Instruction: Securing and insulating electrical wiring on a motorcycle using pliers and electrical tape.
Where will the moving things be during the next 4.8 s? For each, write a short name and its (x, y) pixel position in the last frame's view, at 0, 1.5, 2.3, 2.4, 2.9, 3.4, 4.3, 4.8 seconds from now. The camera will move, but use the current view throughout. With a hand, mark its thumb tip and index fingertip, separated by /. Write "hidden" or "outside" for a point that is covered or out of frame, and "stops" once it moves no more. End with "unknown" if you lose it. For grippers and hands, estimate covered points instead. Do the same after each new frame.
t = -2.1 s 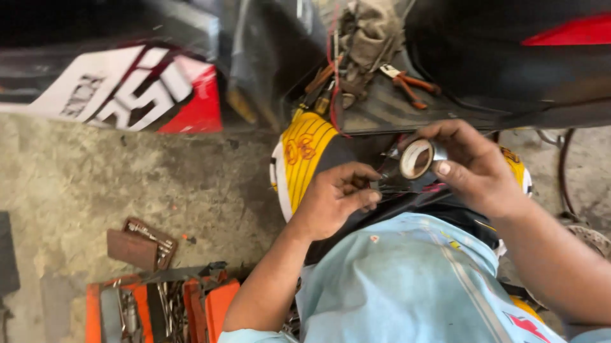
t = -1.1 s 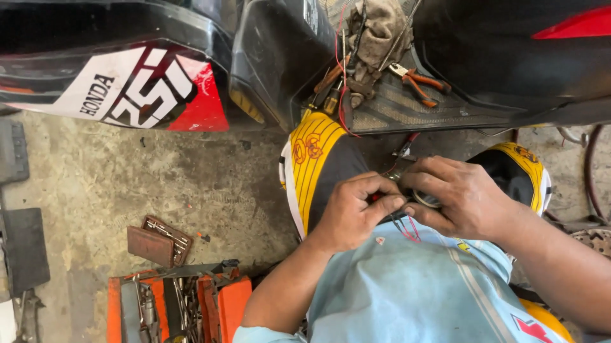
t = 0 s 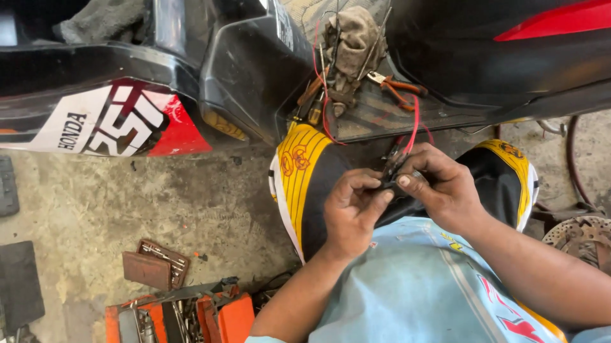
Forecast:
roll of black electrical tape: (430, 181) (431, 191) (412, 189) (412, 189) (421, 195) (415, 197) (409, 195) (415, 205)
red button switch with red wires: (387, 185) (365, 181) (378, 192) (379, 191) (383, 190) (382, 192) (382, 199) (380, 201)
left hand: (390, 191)/(377, 182) (361, 190)/(362, 167) (380, 204)/(366, 195) (381, 204)/(366, 195) (385, 204)/(368, 197) (383, 208)/(370, 200) (387, 213)/(369, 198) (375, 204)/(365, 192)
right hand: (398, 175)/(400, 179) (415, 195)/(409, 195) (391, 202)/(391, 197) (390, 199)/(393, 196) (397, 202)/(400, 199) (391, 204)/(393, 200) (387, 205)/(390, 184) (393, 214)/(390, 190)

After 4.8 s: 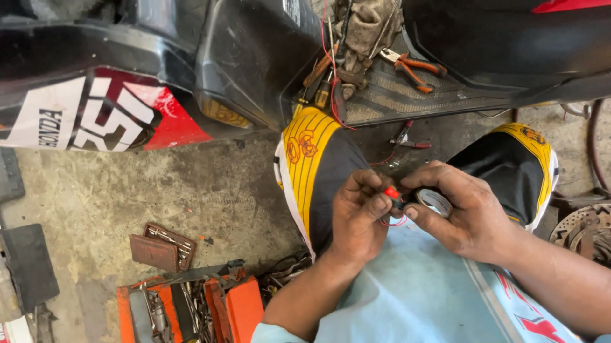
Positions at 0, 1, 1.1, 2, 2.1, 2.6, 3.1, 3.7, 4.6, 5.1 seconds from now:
roll of black electrical tape: (432, 202) (428, 208) (429, 209) (490, 203) (502, 207) (446, 200) (442, 192) (433, 198) hidden hidden
red button switch with red wires: (392, 195) (392, 211) (393, 214) (353, 184) (334, 175) (402, 195) (402, 187) (392, 195) (382, 184) hidden
left hand: (387, 199)/(376, 185) (390, 223)/(378, 207) (393, 230)/(377, 209) (358, 193)/(350, 186) (340, 183)/(328, 176) (398, 208)/(386, 188) (407, 218)/(387, 189) (383, 201)/(368, 177) (356, 178)/(352, 173) unknown
right hand: (408, 211)/(405, 185) (404, 221)/(390, 194) (403, 227)/(389, 192) (446, 210)/(447, 210) (457, 211)/(456, 210) (416, 208)/(420, 205) (408, 193)/(422, 192) (409, 208)/(393, 187) (426, 203)/(402, 185) (423, 176)/(398, 153)

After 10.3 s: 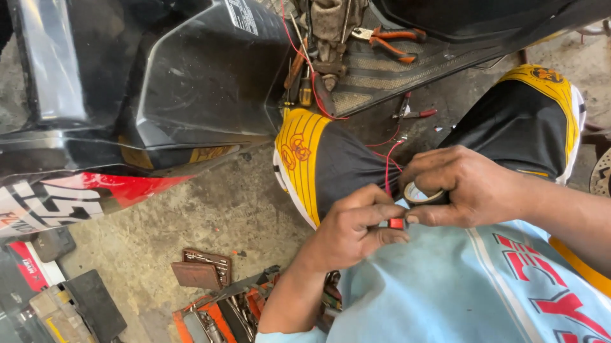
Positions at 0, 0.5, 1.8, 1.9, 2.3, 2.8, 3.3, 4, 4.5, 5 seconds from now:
roll of black electrical tape: (425, 192) (417, 182) (412, 230) (412, 227) (440, 199) (430, 160) (403, 154) (405, 180) (387, 180) (380, 193)
red button switch with red wires: (396, 224) (393, 216) (375, 189) (378, 193) (403, 206) (400, 193) (394, 203) (366, 200) (369, 170) (375, 160)
left hand: (403, 240)/(407, 210) (397, 233)/(401, 197) (387, 198)/(380, 180) (391, 202)/(385, 182) (413, 218)/(409, 193) (402, 198)/(399, 192) (402, 209)/(405, 196) (371, 214)/(377, 187) (356, 170)/(367, 165) (369, 157)/(370, 150)
right hand: (410, 218)/(415, 204) (401, 205)/(412, 183) (425, 229)/(392, 209) (440, 242)/(404, 210) (423, 207)/(426, 169) (415, 144)/(423, 129) (389, 154)/(393, 140) (417, 177)/(384, 160) (416, 161)/(390, 130) (392, 162)/(384, 166)

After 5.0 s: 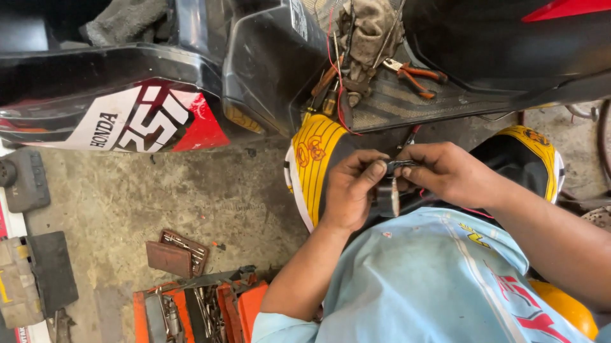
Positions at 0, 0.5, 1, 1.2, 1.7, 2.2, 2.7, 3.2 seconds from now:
roll of black electrical tape: (388, 197) (420, 201) (438, 180) (407, 181) (402, 198) (418, 221) (456, 198) (409, 186)
red button switch with red wires: (390, 167) (400, 171) (407, 206) (410, 208) (385, 185) (403, 197) (421, 201) (404, 208)
left hand: (386, 162)/(387, 157) (401, 172)/(397, 168) (416, 217)/(408, 200) (405, 209)/(399, 207) (373, 189)/(379, 186) (397, 191)/(399, 191) (420, 201)/(420, 195) (414, 213)/(417, 194)
right hand: (404, 171)/(396, 174) (414, 193)/(405, 187) (419, 167)/(418, 159) (403, 190)/(391, 188) (433, 187)/(413, 174) (425, 212)/(411, 211) (452, 200)/(461, 170) (411, 195)/(394, 184)

